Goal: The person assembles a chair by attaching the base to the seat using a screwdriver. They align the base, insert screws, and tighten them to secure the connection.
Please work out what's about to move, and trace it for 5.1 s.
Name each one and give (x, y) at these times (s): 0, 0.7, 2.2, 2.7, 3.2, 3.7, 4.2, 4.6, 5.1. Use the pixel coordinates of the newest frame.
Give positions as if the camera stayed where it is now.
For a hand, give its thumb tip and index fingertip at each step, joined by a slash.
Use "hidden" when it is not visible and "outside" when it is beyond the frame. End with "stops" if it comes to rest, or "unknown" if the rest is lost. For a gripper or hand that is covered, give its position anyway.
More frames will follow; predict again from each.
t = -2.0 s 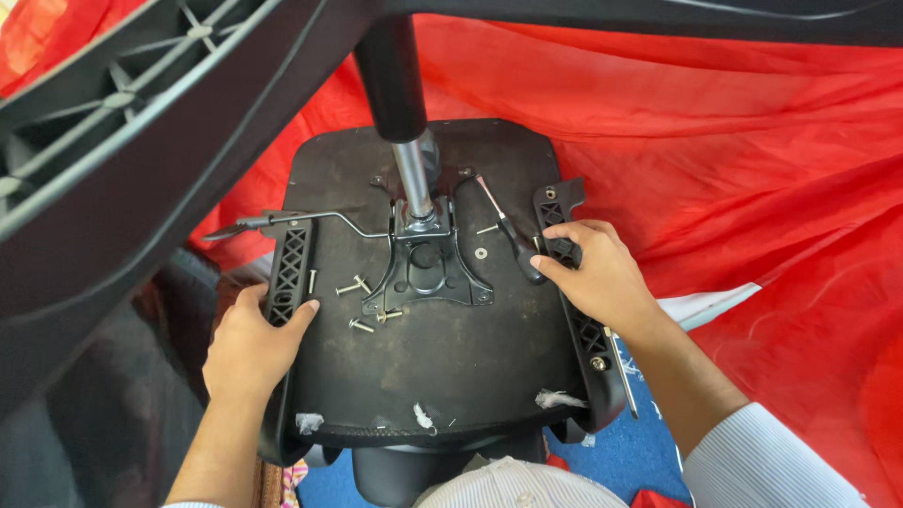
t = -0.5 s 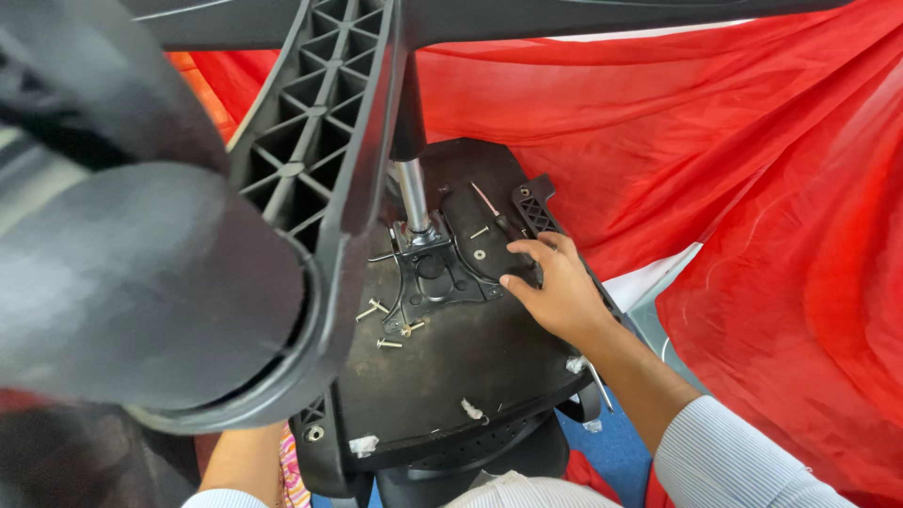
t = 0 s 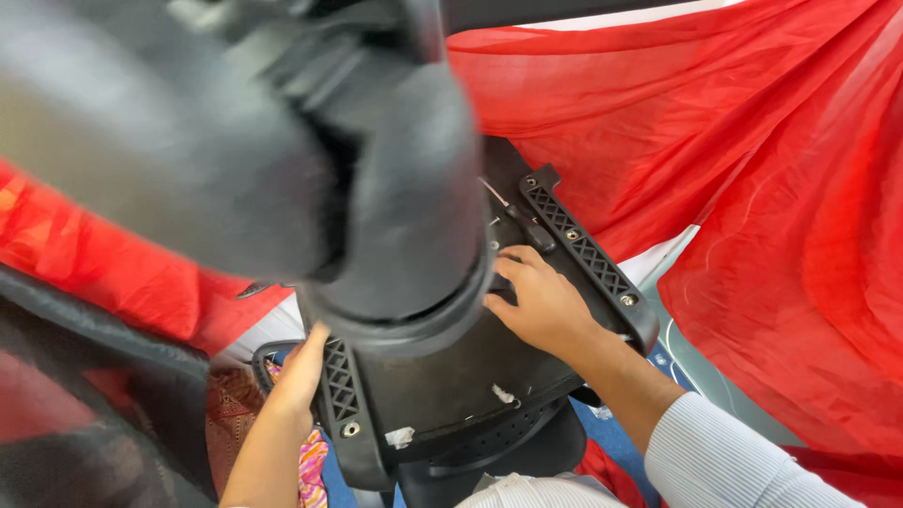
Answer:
large black-handled screwdriver: (502, 286) (586, 392) (546, 271) (540, 267) (535, 270) (532, 275) (529, 270) (519, 268) (486, 281)
black office chair seat: (444, 353) (447, 318) (456, 298) (439, 284) stops
black plastic armrest: (340, 381) (340, 371) (342, 332) (302, 341) stops
silver bolt: (418, 335) (418, 335) (418, 335) (418, 335) (416, 335) (414, 336) (433, 333) (422, 360) (422, 360)
left hand: (324, 315)/(327, 336) (332, 320)/(340, 339) (383, 345)/(333, 310) (386, 343)/(345, 298) (412, 327)/(399, 303) (407, 342)/(399, 330) (434, 337)/(422, 324) (415, 328)/(415, 317) (379, 326)/(381, 310)
right hand: (490, 302)/(495, 272) (529, 286)/(518, 255) (531, 281)/(543, 237) (531, 284)/(537, 253) (526, 287)/(532, 255) (522, 293)/(523, 258) (519, 291)/(519, 254) (523, 284)/(515, 248) (473, 300)/(495, 266)

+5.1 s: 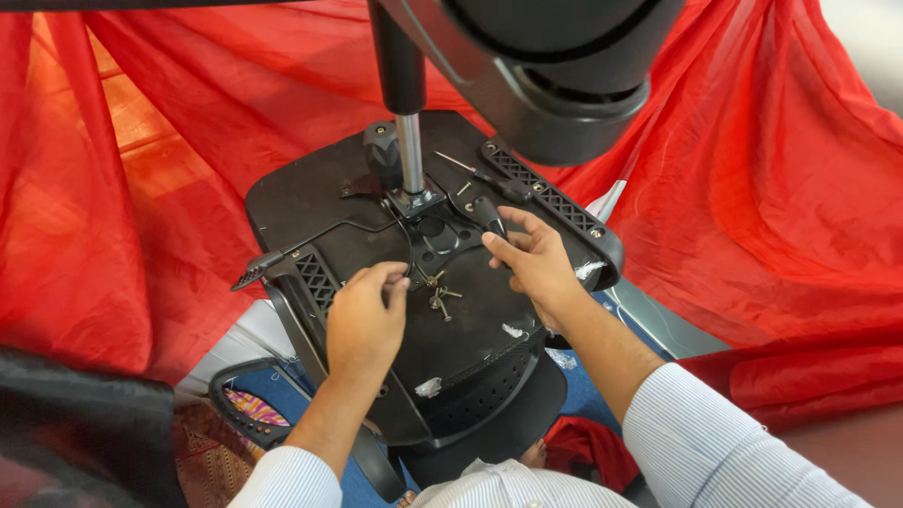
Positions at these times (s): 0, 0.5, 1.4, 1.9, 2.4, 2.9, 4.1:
large black-handled screwdriver: (494, 227) (527, 252) (511, 243) (517, 246) (508, 247) (511, 244) (523, 242)
black plastic armrest: (325, 303) (341, 342) (349, 319) (351, 329) (331, 315) (331, 315) (351, 328)
left hand: (404, 282)/(402, 268) (380, 300)/(363, 269) (364, 302)/(283, 287) (369, 300)/(320, 259) (421, 300)/(426, 288) (418, 289)/(431, 272) (386, 301)/(386, 289)
right hand: (488, 243)/(497, 214) (527, 230)/(522, 226) (494, 261)/(501, 245) (501, 261)/(504, 239) (498, 275)/(504, 237) (499, 262)/(511, 224) (512, 222)/(530, 212)

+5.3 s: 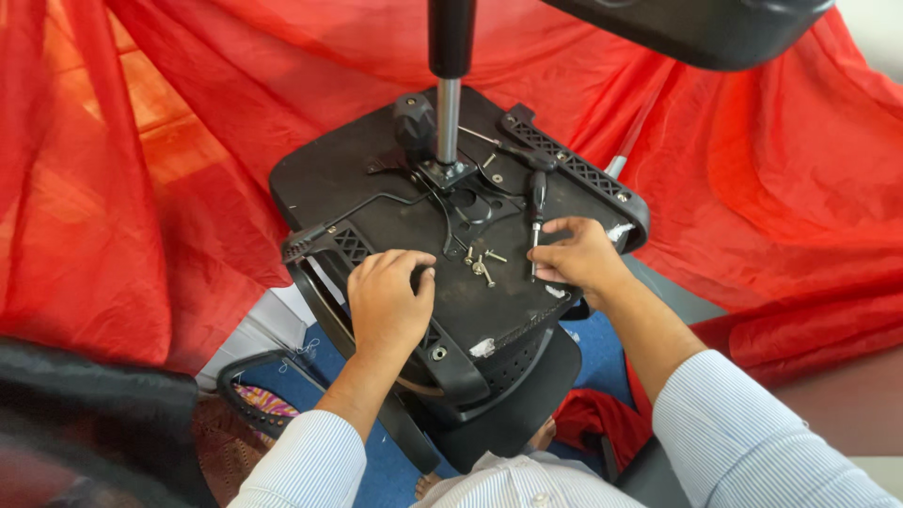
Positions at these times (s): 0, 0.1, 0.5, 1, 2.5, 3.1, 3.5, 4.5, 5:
large black-handled screwdriver: (538, 212) (535, 213) (532, 204) (542, 195) (323, 148) (316, 147) (308, 152) (278, 158) (283, 162)
black plastic armrest: (388, 294) (389, 295) (392, 293) (395, 299) (364, 287) (366, 282) (365, 284) stops
left hand: (431, 273)/(429, 264) (432, 275)/(431, 266) (435, 277)/(432, 259) (369, 280)/(345, 280) (313, 264)/(301, 240) (283, 260)/(309, 272) (294, 233)/(342, 251) stops
right hand: (532, 252)/(543, 230) (535, 252)/(546, 229) (517, 252)/(517, 224) (515, 229)/(520, 204) (300, 154)/(309, 144) (299, 163)/(307, 133) (284, 168)/(297, 138) (266, 150)/(249, 116) (270, 146)/(256, 106)

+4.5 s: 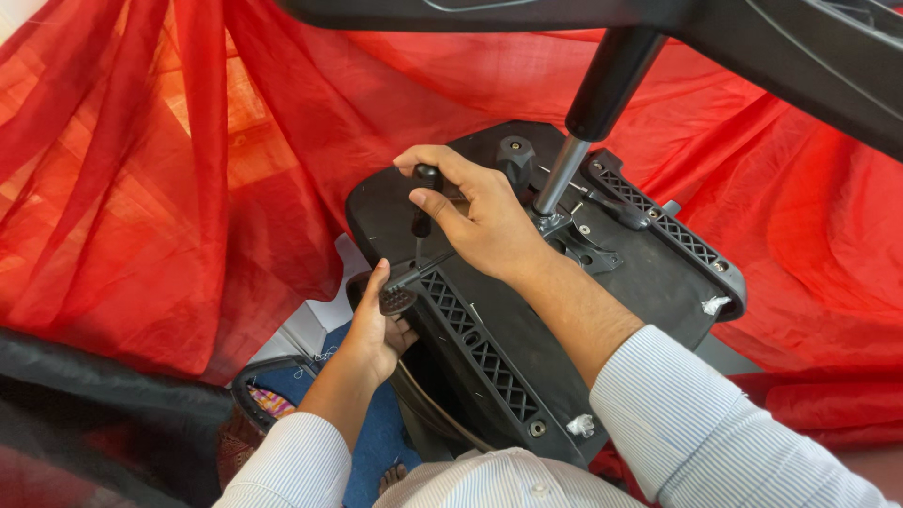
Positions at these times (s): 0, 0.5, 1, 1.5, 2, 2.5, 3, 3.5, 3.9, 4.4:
large black-handled screwdriver: (423, 206) (433, 213) (431, 213) (432, 210) (426, 218) (429, 217) (423, 219) (428, 201) (487, 163) (603, 308)
black plastic armrest: (476, 343) (473, 341) (476, 341) (476, 339) (475, 339) (476, 342) (473, 337) (471, 333) (470, 330) (489, 328)
left hand: (383, 262)/(415, 281) (382, 262)/(416, 281) (382, 263)/(417, 281) (381, 263)/(415, 281) (381, 263)/(414, 284) (382, 266)/(415, 285) (380, 262)/(412, 280) (366, 290)/(419, 290) (436, 299)/(422, 299) (452, 299)/(440, 299)
right hand: (412, 197)/(400, 158) (421, 195)/(415, 152) (417, 195)/(415, 158) (412, 192)/(414, 155) (409, 199)/(402, 164) (413, 196)/(411, 166) (417, 198)/(402, 163) (435, 175)/(417, 140) (528, 124)/(531, 89) (589, 236)/(567, 243)

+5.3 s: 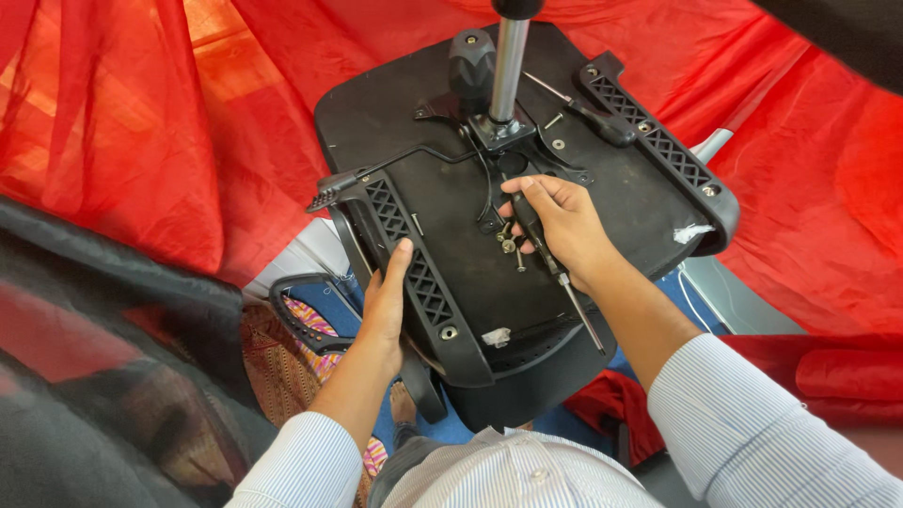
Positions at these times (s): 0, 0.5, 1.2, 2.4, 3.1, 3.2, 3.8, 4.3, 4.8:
large black-handled screwdriver: (546, 254) (553, 248) (553, 193) (491, 275) (486, 239) (470, 223) (316, 81) (312, 102) (311, 98)
black plastic armrest: (409, 258) (407, 257) (408, 243) (389, 239) (392, 245) (397, 249) (410, 255) (405, 253) (402, 257)
left hand: (403, 246)/(401, 252) (401, 252)/(406, 259) (408, 266)/(414, 270) (402, 284)/(387, 257) (388, 267)/(366, 254) (378, 255)/(355, 250) (368, 203)/(354, 208) (373, 205)/(371, 205) (370, 204)/(366, 208)
right hand: (525, 183)/(504, 190) (537, 172)/(511, 182) (568, 114)/(541, 114) (470, 211)/(471, 195) (489, 188)/(489, 147) (473, 172)/(487, 132) (307, 72)/(304, 8) (297, 101)/(276, 48) (294, 96)/(279, 41)

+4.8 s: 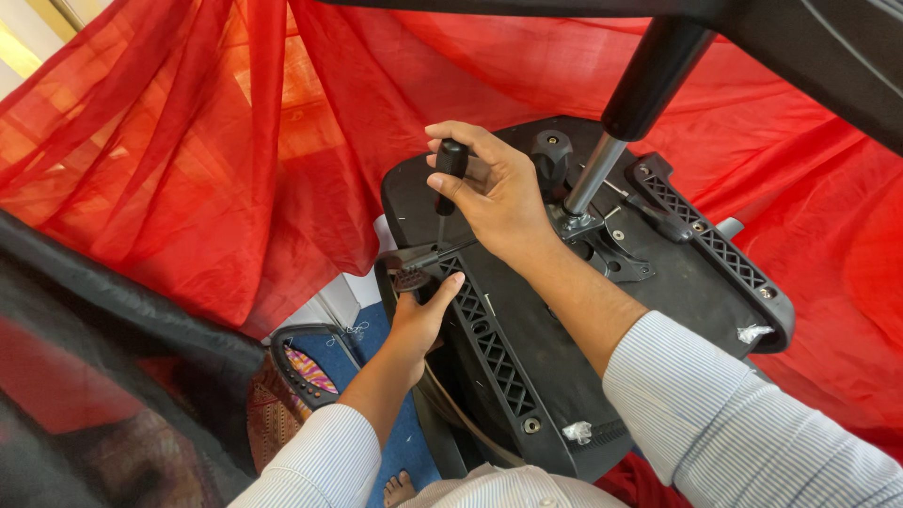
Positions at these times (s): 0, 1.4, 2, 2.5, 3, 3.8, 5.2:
large black-handled screwdriver: (447, 186) (448, 204) (465, 207) (686, 292) (655, 347) (673, 354) (626, 384)
black plastic armrest: (481, 330) (483, 331) (481, 325) (479, 336) (496, 332) (491, 313) (495, 299)
silver bolt: (597, 342) (597, 342) (597, 342) (597, 342) (597, 342) (616, 326) (557, 386)
left hand: (459, 278)/(439, 274) (458, 281)/(438, 277) (458, 276)/(437, 274) (458, 287)/(413, 278) (505, 329)/(496, 300) (520, 357)/(487, 331) (534, 371)/(504, 331)
right hand: (430, 182)/(429, 133) (437, 172)/(438, 145) (452, 191)/(470, 149) (762, 218)/(737, 208) (612, 358)/(626, 332) (625, 332)/(635, 307) (576, 386)/(573, 349)

